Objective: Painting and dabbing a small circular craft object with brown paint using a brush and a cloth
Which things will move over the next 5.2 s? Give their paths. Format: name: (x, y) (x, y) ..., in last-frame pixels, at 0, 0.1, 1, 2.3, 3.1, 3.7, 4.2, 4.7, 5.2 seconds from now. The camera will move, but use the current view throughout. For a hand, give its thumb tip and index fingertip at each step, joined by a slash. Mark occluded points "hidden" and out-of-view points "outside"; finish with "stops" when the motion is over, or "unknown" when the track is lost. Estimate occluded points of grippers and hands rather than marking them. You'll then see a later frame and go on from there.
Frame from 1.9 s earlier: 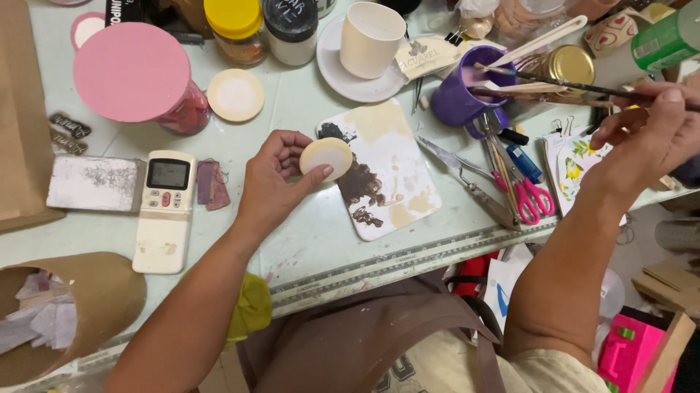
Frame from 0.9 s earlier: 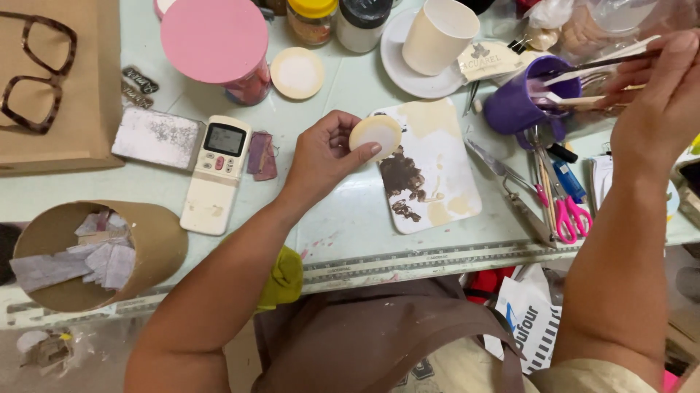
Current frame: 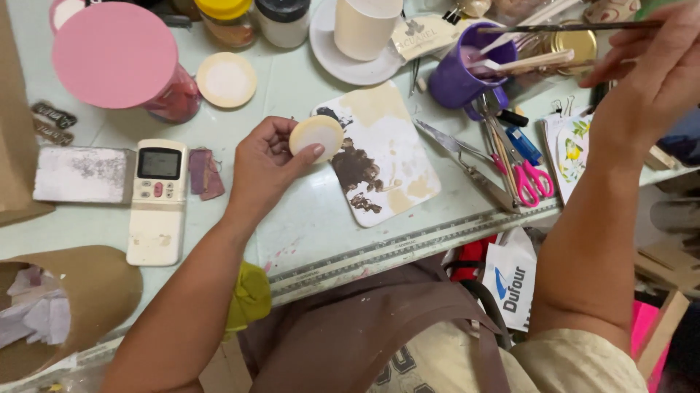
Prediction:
small round cream disc: (316, 139) (317, 138) (316, 137) (326, 152) (347, 176) (344, 181) (342, 180) (353, 184) (356, 187)
dark-handled paintbrush: (580, 27) (573, 29) (520, 73) stops
long light wooden paintbrush: (504, 156) (504, 156) (510, 149) (556, 216) (460, 198) (484, 210) (475, 199) (492, 234) (426, 265)
left hand: (320, 148)/(303, 134) (320, 148)/(303, 135) (321, 145)/(299, 130) (330, 161)/(315, 145) (350, 181)/(344, 165) (345, 185)/(341, 170) (344, 185)/(337, 170) (356, 196)/(346, 180) (355, 202)/(350, 184)
right hand: (683, 21)/(633, 27) (654, 19)/(610, 28) (523, 181)/(528, 179) (560, 209)/(544, 201) (448, 193)/(441, 176) (434, 195)/(430, 190) (426, 185)/(422, 185) (445, 203)/(442, 195) (386, 232)/(387, 229)

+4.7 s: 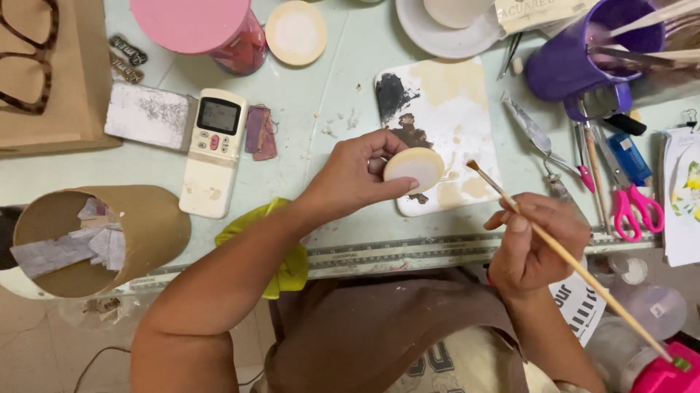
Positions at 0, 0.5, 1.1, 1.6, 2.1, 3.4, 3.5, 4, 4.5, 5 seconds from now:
long light wooden paintbrush: (574, 264) (477, 275) (475, 279) (526, 274) (513, 291) (510, 277) (492, 283) (487, 295) (516, 300) (562, 289)
left hand: (415, 185)/(407, 164) (412, 192)/(410, 170) (410, 193)/(407, 171) (415, 189)/(408, 165) (413, 184)/(404, 161) (417, 197)/(410, 175) (417, 195)/(410, 174) (412, 183)/(410, 171) (417, 187)/(412, 180) (422, 193)/(416, 183)
right hand: (520, 214)/(519, 204) (438, 229)/(441, 227) (437, 225)/(438, 224) (477, 217)/(481, 217) (455, 234)/(460, 237) (458, 222)/(462, 222) (441, 227)/(445, 228) (444, 246)/(447, 246) (467, 251)/(460, 245) (501, 237)/(497, 235)

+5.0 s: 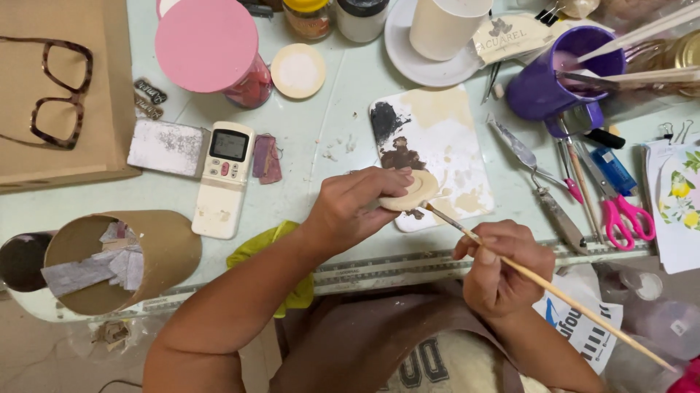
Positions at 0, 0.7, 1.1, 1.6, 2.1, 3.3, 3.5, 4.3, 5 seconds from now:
small round cream disc: (410, 190) (401, 177) (401, 172) (403, 175) (402, 181) (405, 194) (405, 193) (408, 199) (409, 194)
long light wooden paintbrush: (547, 286) (551, 203) (568, 255) (510, 292) (515, 289) (511, 279) (514, 281) (470, 295) (463, 294)
left hand: (412, 202)/(406, 193) (400, 180)/(402, 164) (399, 174)/(402, 164) (400, 179)/(389, 159) (404, 188)/(385, 160) (406, 205)/(383, 167) (401, 204)/(380, 168) (410, 214)/(385, 176) (411, 206)/(407, 185)
right hand: (487, 240)/(485, 239) (500, 188)/(495, 194) (509, 218)/(504, 216) (452, 249)/(451, 245) (459, 246)/(463, 245) (454, 223)/(459, 227) (461, 223)/(466, 229) (423, 241)/(428, 241) (423, 244)/(425, 242)

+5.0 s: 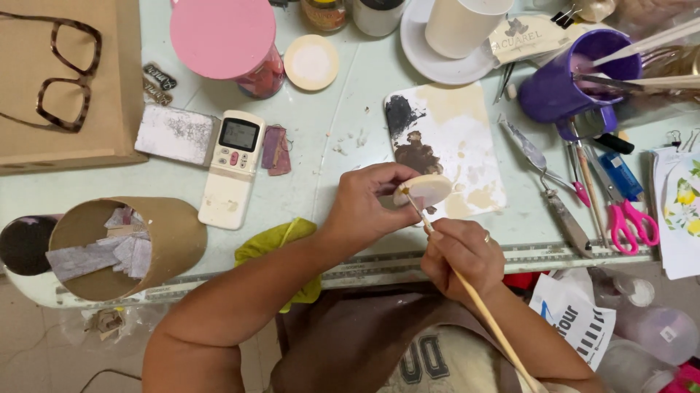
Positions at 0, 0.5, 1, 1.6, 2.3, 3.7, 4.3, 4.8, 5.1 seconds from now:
small round cream disc: (423, 191) (412, 190) (399, 177) (409, 175) (417, 185) (420, 192) stops
long light wooden paintbrush: (472, 293) (505, 279) (569, 265) (551, 223) (527, 277) (472, 296) (519, 287) (526, 286) (485, 291)
left hand: (425, 203)/(421, 182) (417, 201)/(414, 184) (404, 185)/(395, 167) (417, 188)/(408, 166) (424, 196)/(418, 176) (428, 204)/(420, 185) stops
right hand: (434, 242)/(436, 240) (474, 237)/(479, 229) (537, 233)/(531, 225) (508, 199)/(504, 200) (483, 228)/(484, 228) (423, 253)/(437, 244) (466, 231)/(471, 230) (472, 233)/(472, 235) (435, 244)/(440, 242)

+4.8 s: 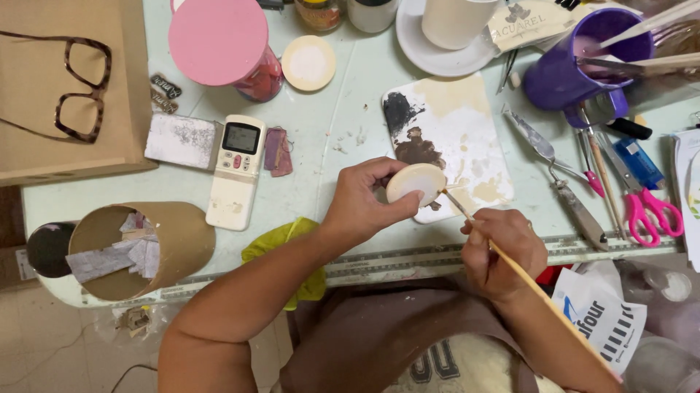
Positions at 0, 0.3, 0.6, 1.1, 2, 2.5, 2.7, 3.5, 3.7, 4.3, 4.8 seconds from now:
long light wooden paintbrush: (528, 281) (488, 286) (489, 286) (485, 290) (499, 285) (481, 291) (507, 286) (487, 290) (505, 287) (540, 292) (551, 293)
right hand: (473, 228)/(473, 230) (436, 239)/(442, 237) (438, 238)/(444, 232) (439, 238)/(441, 233) (455, 228)/(462, 232) (447, 233)/(452, 237) (463, 224)/(470, 228) (437, 240)/(440, 234) (458, 226)/(464, 228) (474, 235)/(478, 232) (484, 242)/(483, 237)

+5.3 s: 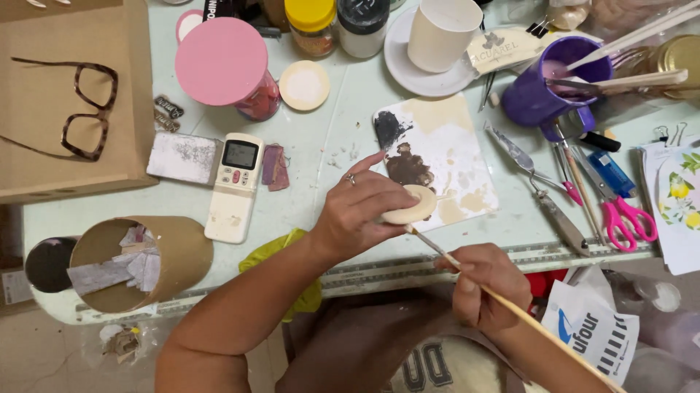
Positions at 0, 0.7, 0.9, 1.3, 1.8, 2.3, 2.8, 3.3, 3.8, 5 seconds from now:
small round cream disc: (410, 204) (411, 217) (412, 221) (396, 187) (408, 210) (407, 207) (406, 211) (404, 210) (403, 210) (409, 216)
long light wooden paintbrush: (514, 309) (549, 307) (571, 294) (581, 242) (531, 212) (518, 300) (518, 298) (489, 310) (488, 304) (548, 307)
left hand: (418, 222)/(412, 200) (406, 222)/(416, 218) (411, 226)/(419, 225) (398, 200)/(389, 175) (410, 220)/(407, 204) (417, 228)/(395, 202) (416, 229)/(396, 207) (414, 225)/(397, 204) (414, 225)/(398, 207) (417, 233)/(394, 207)
right hand: (469, 275)/(462, 265) (490, 274)/(482, 275) (503, 251)/(491, 249) (526, 219)/(526, 217) (490, 198)/(489, 203) (478, 265)/(472, 260) (479, 267)/(477, 267) (461, 278)/(459, 282) (467, 273)/(458, 277) (490, 263)/(480, 262)

